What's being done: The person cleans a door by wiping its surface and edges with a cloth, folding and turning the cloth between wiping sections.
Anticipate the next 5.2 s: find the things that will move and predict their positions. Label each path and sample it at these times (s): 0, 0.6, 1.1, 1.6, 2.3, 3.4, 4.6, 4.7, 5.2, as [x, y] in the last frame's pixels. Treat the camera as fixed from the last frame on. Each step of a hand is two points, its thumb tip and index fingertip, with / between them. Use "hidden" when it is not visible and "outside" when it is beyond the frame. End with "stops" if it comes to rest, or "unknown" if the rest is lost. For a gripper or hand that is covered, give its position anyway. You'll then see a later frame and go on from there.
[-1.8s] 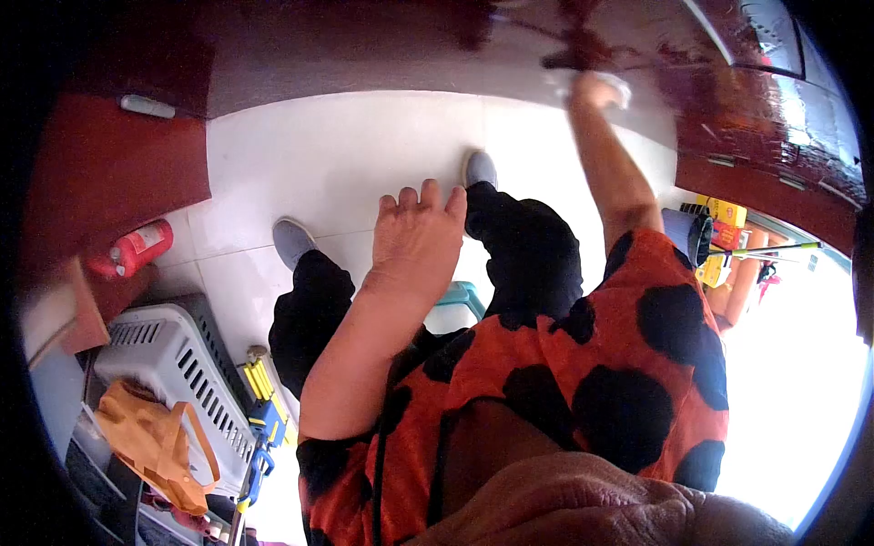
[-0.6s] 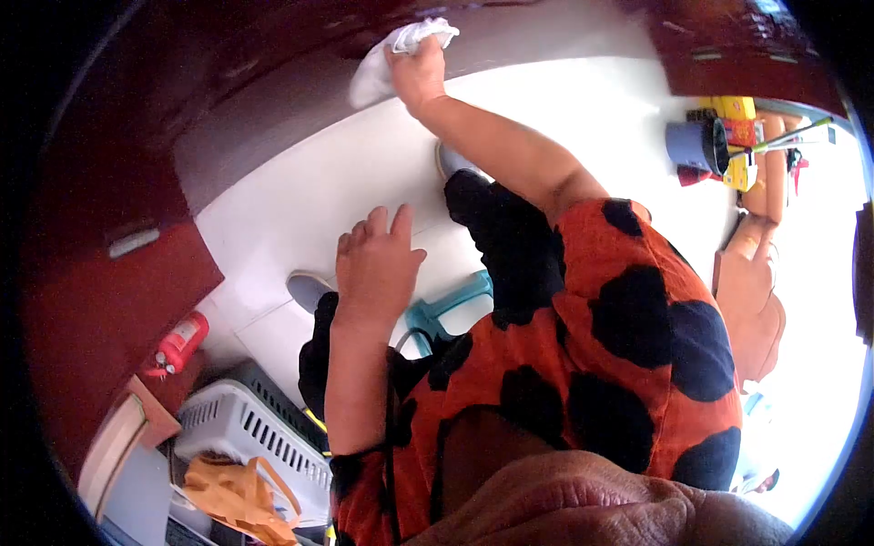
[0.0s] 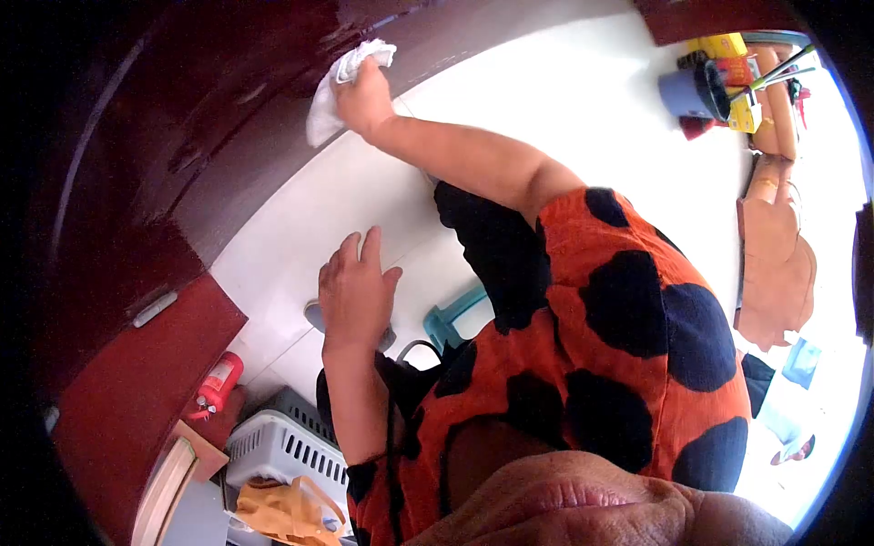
white cleaning cloth: [339, 85] [442, 93] [483, 43] [475, 17] hidden [412, 71] [444, 54] [417, 71] [414, 77]
left hand: [390, 273]/[372, 231] [334, 199]/[311, 171] unknown
right hand: [340, 82]/[358, 67] [452, 82]/[455, 78] [494, 42]/[496, 43] [482, 18]/[485, 12] [520, 13]/[523, 10] [430, 59]/[434, 58] [439, 49]/[444, 53] [423, 60]/[425, 64] [430, 69]/[423, 64]

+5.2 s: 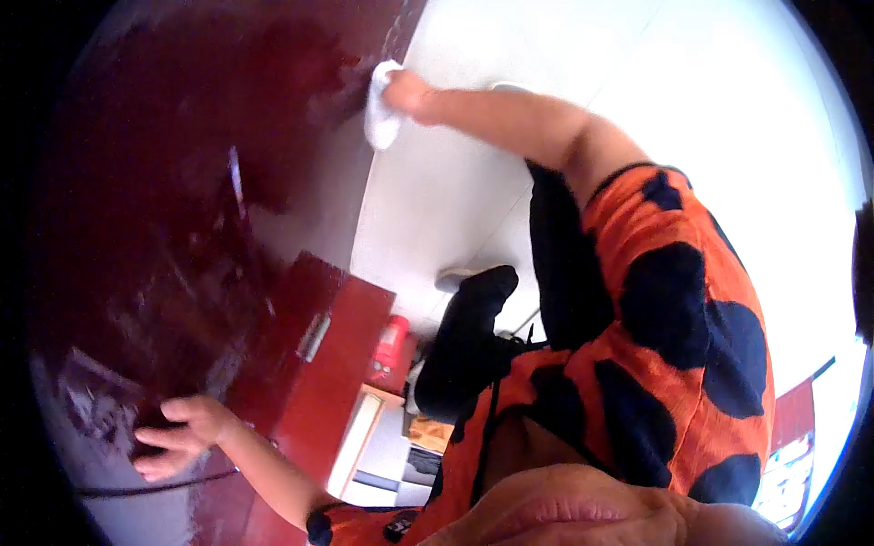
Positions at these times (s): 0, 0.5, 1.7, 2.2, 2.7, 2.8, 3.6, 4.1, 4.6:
white cleaning cloth: [382, 106] [377, 234] [459, 318] [452, 317] [515, 399] [525, 384] [534, 332] [524, 360] [476, 407]
left hand: [157, 405]/[135, 424] [164, 399]/[141, 409] [499, 423]/[499, 424] [563, 427]/[564, 424] [501, 420]/[491, 390] [513, 395]/[504, 368] [519, 342]/[513, 321] [511, 373]/[500, 350] [484, 425]/[456, 401]
right hand: [388, 90]/[385, 78] [387, 216]/[344, 197] [454, 328]/[434, 307] [445, 327]/[428, 307] [513, 406]/[488, 380] [526, 396]/[501, 374] [680, 239]/[695, 229] [670, 396]/[672, 395] [499, 417]/[486, 380]

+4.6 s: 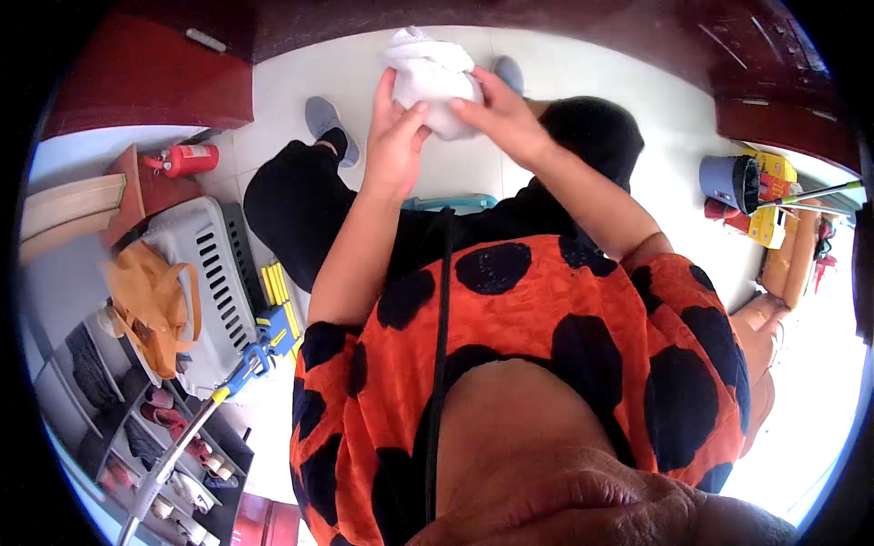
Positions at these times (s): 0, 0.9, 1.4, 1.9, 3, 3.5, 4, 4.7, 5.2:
white cleaning cloth: [433, 82] [386, 20] [448, 41] [446, 53] [411, 61] [389, 52] [395, 32] [393, 60] [415, 62]
left hand: [421, 102]/[398, 71] [380, 41]/[368, 34] [420, 117]/[414, 100] [393, 55]/[394, 59] [409, 60]/[409, 44] [352, 25]/[396, 4] [348, 21]/[367, 5] [378, 42]/[385, 37] [373, 40]/[393, 45]
right hand: [454, 106]/[464, 78] [502, 24]/[496, 22] [481, 34]/[460, 24] [513, 38]/[498, 35] [436, 49]/[425, 14] [455, 20]/[429, 13] [431, 41]/[468, 0] [389, 98]/[411, 84] outside

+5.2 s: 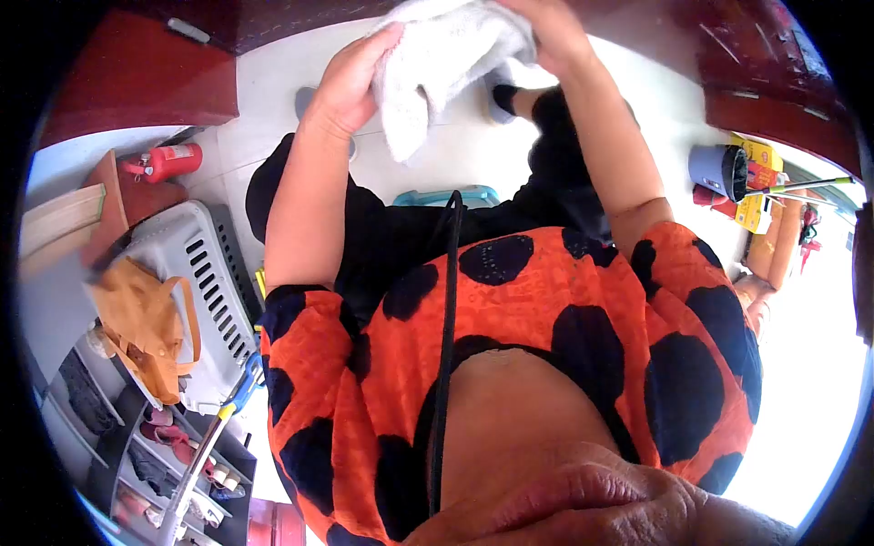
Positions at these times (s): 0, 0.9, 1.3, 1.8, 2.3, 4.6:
white cleaning cloth: [444, 57] [478, 56] [457, 39] [436, 87] [473, 35] outside
left hand: [403, 30]/[417, 37] [422, 29]/[406, 23] [428, 38]/[421, 38] [407, 52]/[395, 59] outside outside
right hand: outside [498, 35]/[480, 16] [500, 42]/[501, 46] [481, 55]/[488, 33] [536, 28]/[468, 6] outside

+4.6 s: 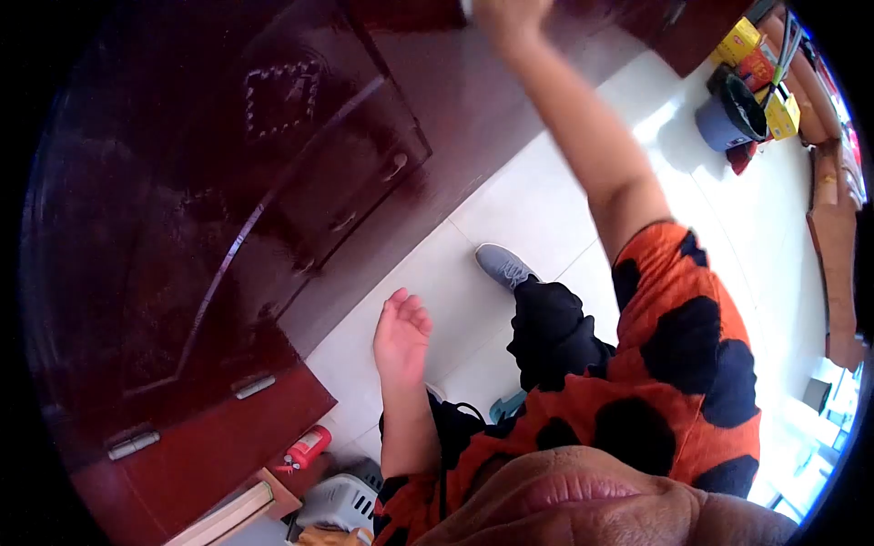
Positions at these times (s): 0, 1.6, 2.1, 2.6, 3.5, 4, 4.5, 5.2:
white cleaning cloth: [467, 7] hidden [498, 122] [463, 174] [415, 250] [376, 298] [328, 384] [294, 375]

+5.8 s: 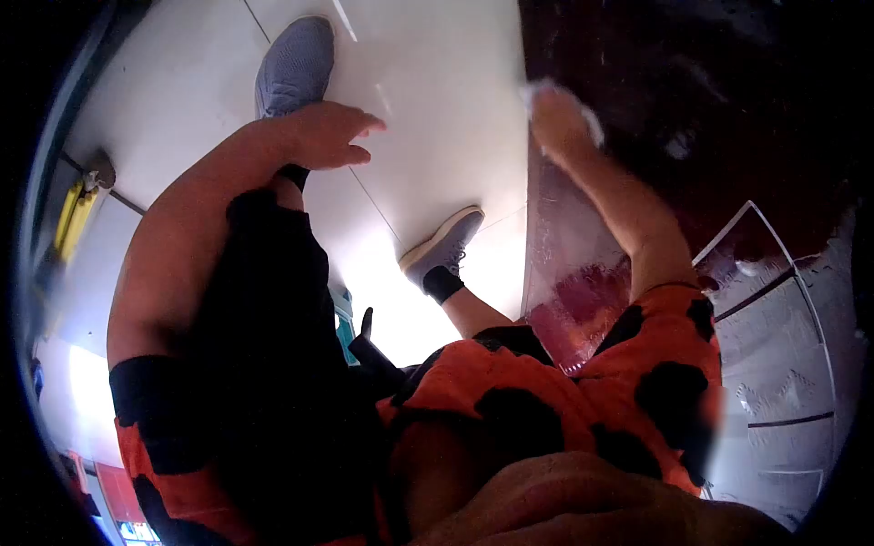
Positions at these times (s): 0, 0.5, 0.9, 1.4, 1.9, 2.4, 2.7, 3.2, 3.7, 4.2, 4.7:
white cleaning cloth: [571, 109] [577, 70] [581, 35] outside [580, 128] [586, 30] [585, 72] [643, 24] outside outside hidden

